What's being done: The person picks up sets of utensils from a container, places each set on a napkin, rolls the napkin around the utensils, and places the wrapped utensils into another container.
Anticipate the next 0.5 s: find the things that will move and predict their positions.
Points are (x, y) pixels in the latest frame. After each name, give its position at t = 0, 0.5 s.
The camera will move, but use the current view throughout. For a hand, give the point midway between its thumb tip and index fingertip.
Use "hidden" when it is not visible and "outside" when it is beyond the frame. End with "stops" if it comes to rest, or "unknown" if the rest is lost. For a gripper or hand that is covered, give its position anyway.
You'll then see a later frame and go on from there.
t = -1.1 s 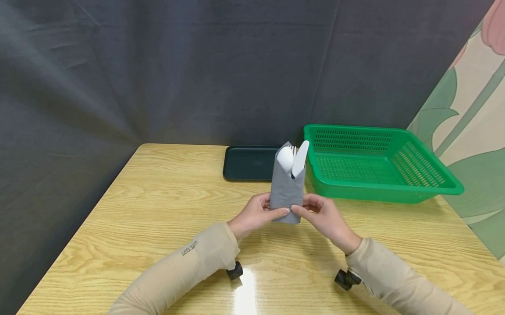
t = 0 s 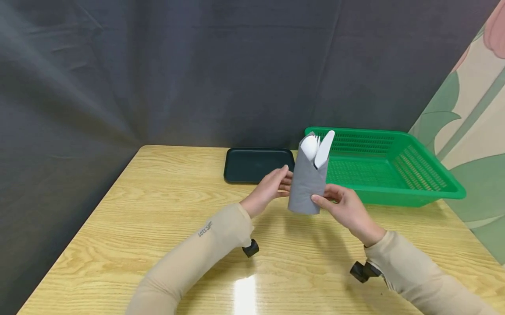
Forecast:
gray napkin bundle with white utensils: (310, 175) (338, 154)
left hand: (298, 173) (312, 177)
right hand: (318, 193) (344, 178)

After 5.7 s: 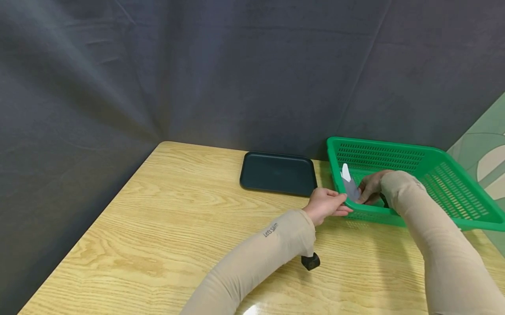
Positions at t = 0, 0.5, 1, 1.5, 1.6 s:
right hand: (361, 203) (363, 201) (362, 203) (365, 189) (366, 186)

